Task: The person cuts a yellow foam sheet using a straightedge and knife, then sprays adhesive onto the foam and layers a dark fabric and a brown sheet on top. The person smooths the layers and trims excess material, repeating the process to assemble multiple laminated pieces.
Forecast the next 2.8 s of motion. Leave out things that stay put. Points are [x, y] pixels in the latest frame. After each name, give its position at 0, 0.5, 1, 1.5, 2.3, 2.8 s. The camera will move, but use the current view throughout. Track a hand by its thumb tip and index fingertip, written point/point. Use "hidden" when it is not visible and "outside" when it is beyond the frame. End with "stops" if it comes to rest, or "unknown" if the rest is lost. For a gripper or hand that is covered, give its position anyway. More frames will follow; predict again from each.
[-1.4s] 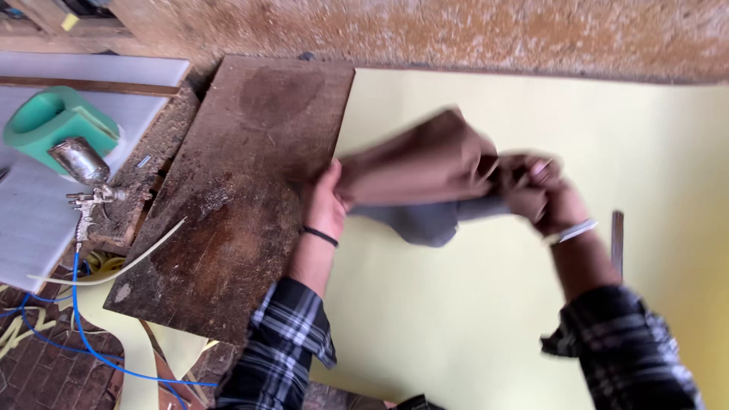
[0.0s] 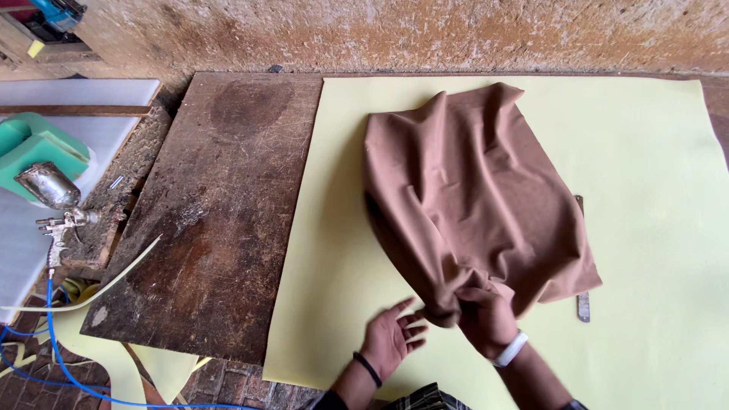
brown fabric sheet with grey backing: [478, 199] [498, 239] [521, 66] [400, 186] [405, 171] [448, 204]
left hand: [396, 302]/[421, 299] [394, 190]/[395, 199] [155, 49]/[139, 36] [377, 341]/[381, 332] [391, 313]/[385, 317] [324, 303]/[324, 294]
right hand: [458, 291]/[449, 278] [588, 327]/[567, 308] outside [447, 264]/[447, 260] [343, 264]/[361, 229] [544, 255]/[537, 248]

